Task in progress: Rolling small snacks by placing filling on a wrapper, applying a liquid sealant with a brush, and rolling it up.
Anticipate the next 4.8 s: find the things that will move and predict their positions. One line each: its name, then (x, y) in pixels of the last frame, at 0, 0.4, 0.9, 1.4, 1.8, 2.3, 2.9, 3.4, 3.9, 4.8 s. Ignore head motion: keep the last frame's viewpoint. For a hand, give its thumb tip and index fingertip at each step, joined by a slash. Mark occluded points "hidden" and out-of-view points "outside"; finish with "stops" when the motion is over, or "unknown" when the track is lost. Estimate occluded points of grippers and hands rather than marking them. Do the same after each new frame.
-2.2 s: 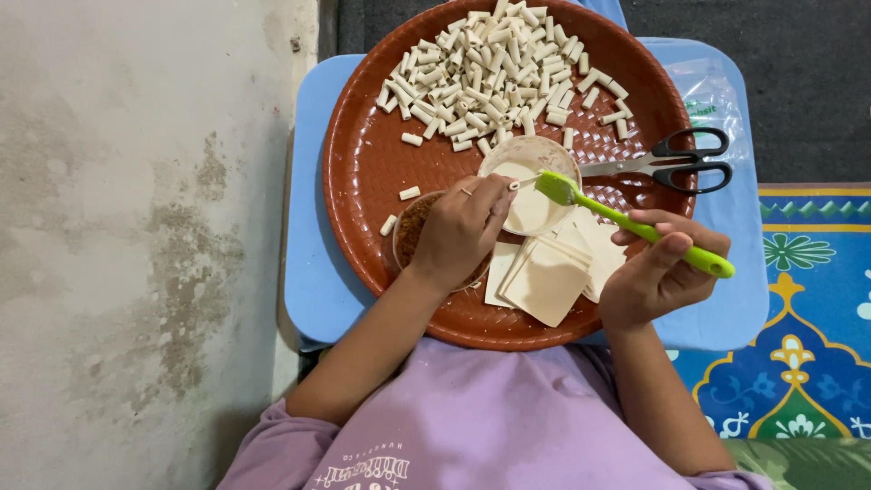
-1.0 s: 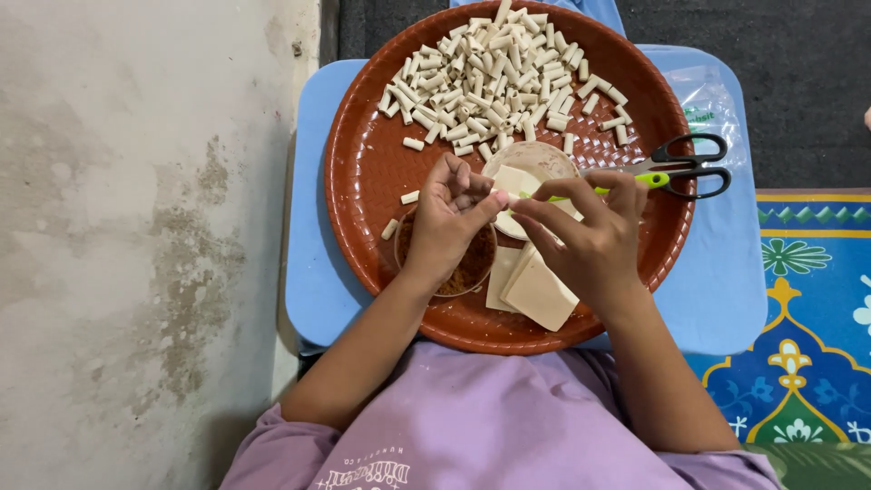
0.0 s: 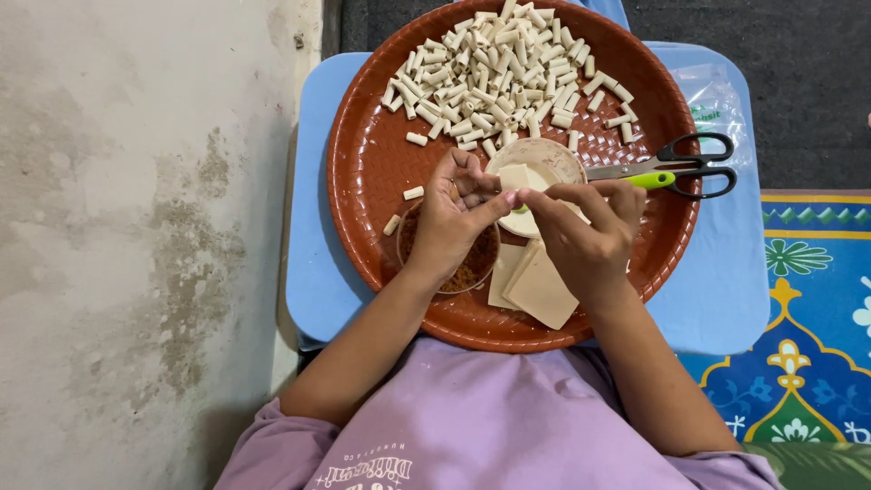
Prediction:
right hand: (539, 184)/(528, 195) (533, 187)/(531, 199) (534, 191)/(533, 194) (529, 190)/(524, 198) (534, 190)/(524, 196) (539, 193)/(528, 195) (543, 194)/(531, 195) (542, 191)/(532, 192) (537, 193)/(533, 190) (518, 210)/(528, 179)

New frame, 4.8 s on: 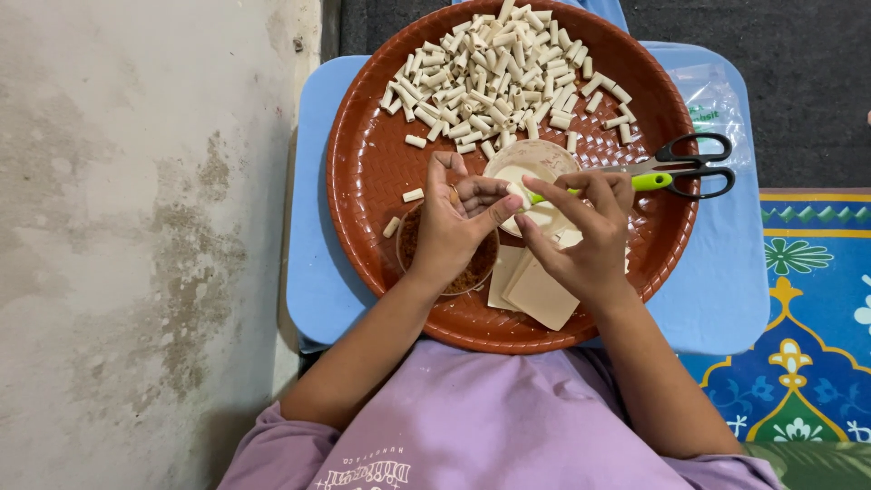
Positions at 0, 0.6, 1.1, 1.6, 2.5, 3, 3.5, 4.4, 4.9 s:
small white pastry wrapper: (517, 195) (515, 197) (506, 191) (518, 199) (505, 193) (509, 194) (519, 199) (616, 82) (616, 82)
left hand: (514, 198)/(464, 170) (514, 201)/(466, 171) (505, 192)/(455, 167) (515, 201)/(470, 171) (507, 198)/(462, 169) (510, 200)/(465, 171) (514, 204)/(469, 170) (533, 234)/(516, 215) (537, 243)/(524, 233)
right hand: (517, 212)/(527, 181) (538, 218)/(517, 181) (554, 219)/(517, 189) (553, 213)/(518, 181) (557, 211)/(506, 185) (567, 200)/(511, 189) (526, 211)/(531, 196) (614, 252)/(619, 232) (589, 264)/(595, 240)

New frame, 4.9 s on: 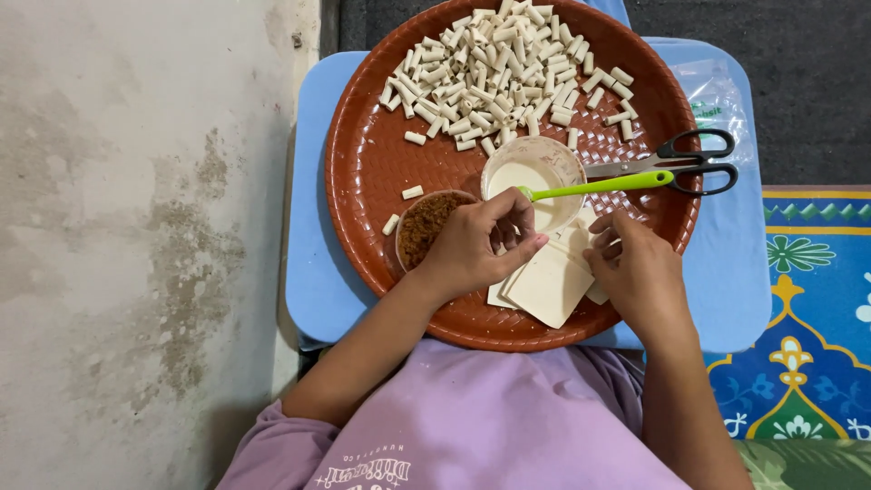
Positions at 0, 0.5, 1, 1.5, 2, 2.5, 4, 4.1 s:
small white pastry wrapper: hidden hidden (516, 223) (416, 175) (414, 177) (420, 179) (450, 196) (451, 197)
left hand: (538, 240)/(525, 230) (545, 245)/(532, 232) (483, 236)/(483, 223) (426, 194)/(415, 176) (411, 189)/(414, 168) (417, 192)/(420, 169) (438, 207)/(442, 183) (442, 208)/(444, 182)
right hand: (591, 261)/(596, 237) (593, 252)/(603, 231) (552, 238)/(573, 201) (474, 241)/(471, 231) (441, 243)/(449, 243) (452, 242)/(456, 245) (478, 205)/(467, 213) (479, 204)/(471, 215)

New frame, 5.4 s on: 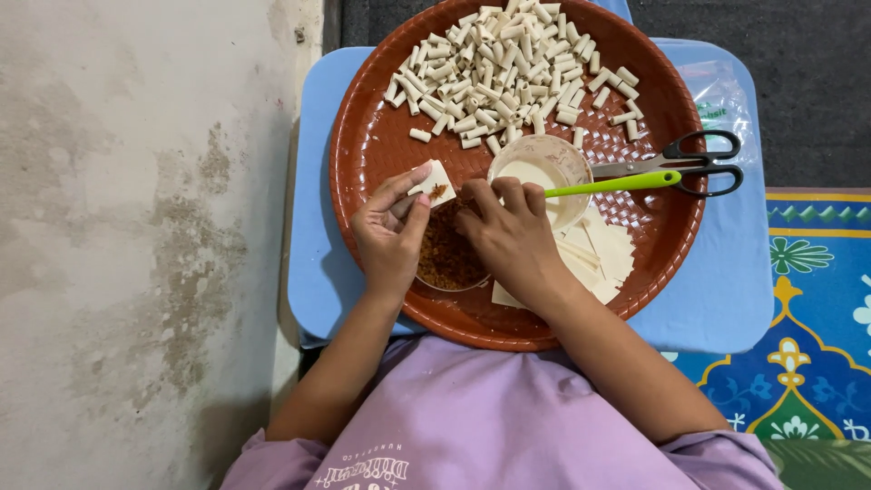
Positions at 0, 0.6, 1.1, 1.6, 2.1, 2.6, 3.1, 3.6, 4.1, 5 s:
small white pastry wrapper: (433, 185) (455, 192) (459, 196) (461, 196) (468, 199) (467, 201) (464, 201) (469, 203) (470, 209) (471, 197)
left hand: (428, 197)/(425, 170) (448, 207)/(451, 177) (449, 206)/(453, 179) (449, 209)/(455, 184) (471, 223)/(470, 197) (463, 216)/(463, 194) (459, 214)/(459, 190) (470, 224)/(466, 201) (467, 214)/(466, 200) (473, 221)/(471, 199)
right hand: (459, 220)/(472, 225) (466, 198)/(471, 197) (472, 213)/(471, 201) (477, 198)/(473, 210) (473, 211)/(480, 210) (482, 214)/(480, 212) (485, 209)/(472, 219) (474, 215)/(479, 215) stops

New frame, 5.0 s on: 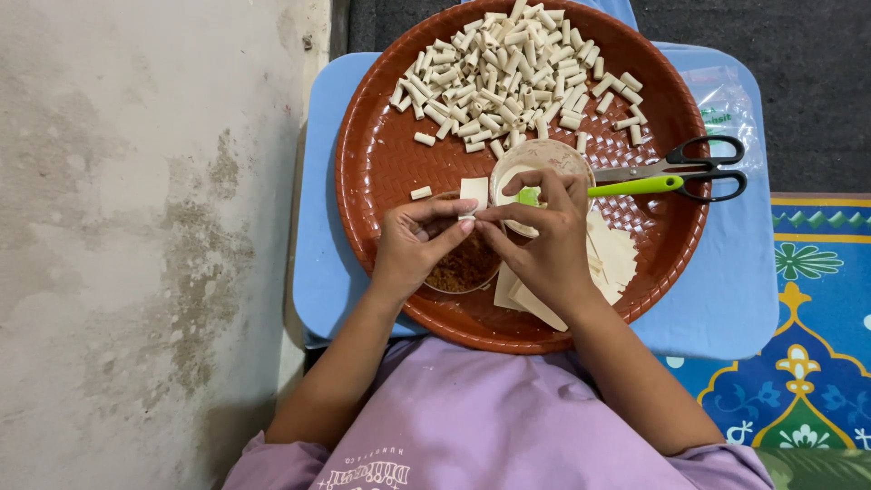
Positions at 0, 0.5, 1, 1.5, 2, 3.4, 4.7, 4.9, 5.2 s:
small white pastry wrapper: (474, 199) (469, 201) (470, 197) (476, 199) (481, 214) (466, 206) (472, 204) (469, 207) (479, 225)
left hand: (476, 223)/(474, 201) (468, 211)/(465, 191) (468, 211)/(469, 195) (473, 219)/(464, 186) (469, 229)/(419, 156) (468, 219)/(458, 172) (474, 222)/(436, 161) (468, 217)/(419, 156) (475, 232)/(420, 160)
right hand: (479, 221)/(482, 217) (483, 217)/(481, 217) (485, 211)/(476, 217) (479, 218)/(480, 212) (475, 233)/(464, 215) (485, 212)/(480, 220) (488, 205)/(484, 211) (483, 217)/(478, 203) (478, 242)/(461, 210)

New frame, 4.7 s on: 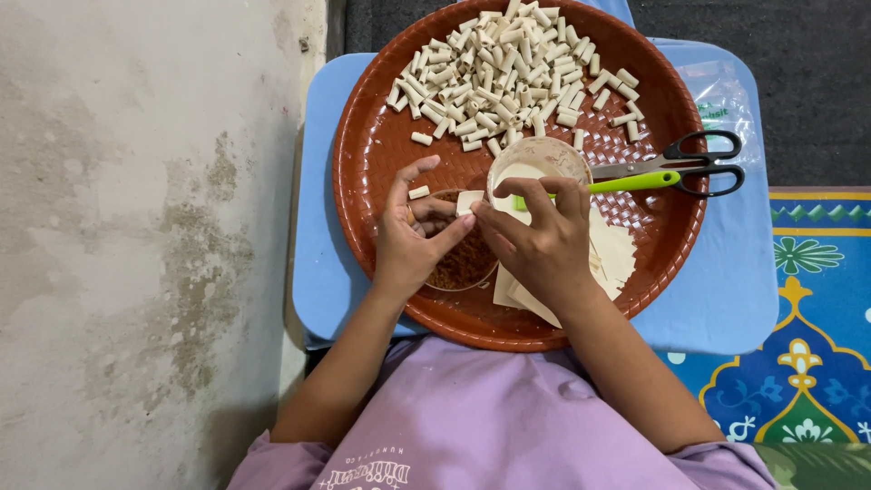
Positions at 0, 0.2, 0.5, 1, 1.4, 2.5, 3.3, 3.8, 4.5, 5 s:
green silicone brush: (597, 188) (597, 188) (597, 188) (597, 188) (597, 188) (625, 189) (622, 198) (616, 222) (631, 227) (606, 187)
small white pastry wrapper: (470, 204) (467, 207) (476, 225) (486, 228) (480, 217) (498, 184) (503, 185) stops
left hand: (472, 222)/(433, 161) (466, 217)/(416, 157) (473, 232)/(417, 160) (477, 235)/(424, 156) (476, 226)/(417, 158) (502, 187)/(474, 161) (509, 192)/(479, 161) (513, 191)/(483, 156) (509, 189)/(478, 153) (505, 192)/(471, 148)
right hand: (485, 205)/(482, 211) (481, 217)/(475, 202) (476, 242)/(458, 210) (472, 251)/(469, 217) (629, 164)/(758, 159) (631, 200)/(631, 187) (634, 211)/(645, 203) (662, 257)/(661, 233) (684, 243)/(677, 230) (610, 170)/(708, 145)

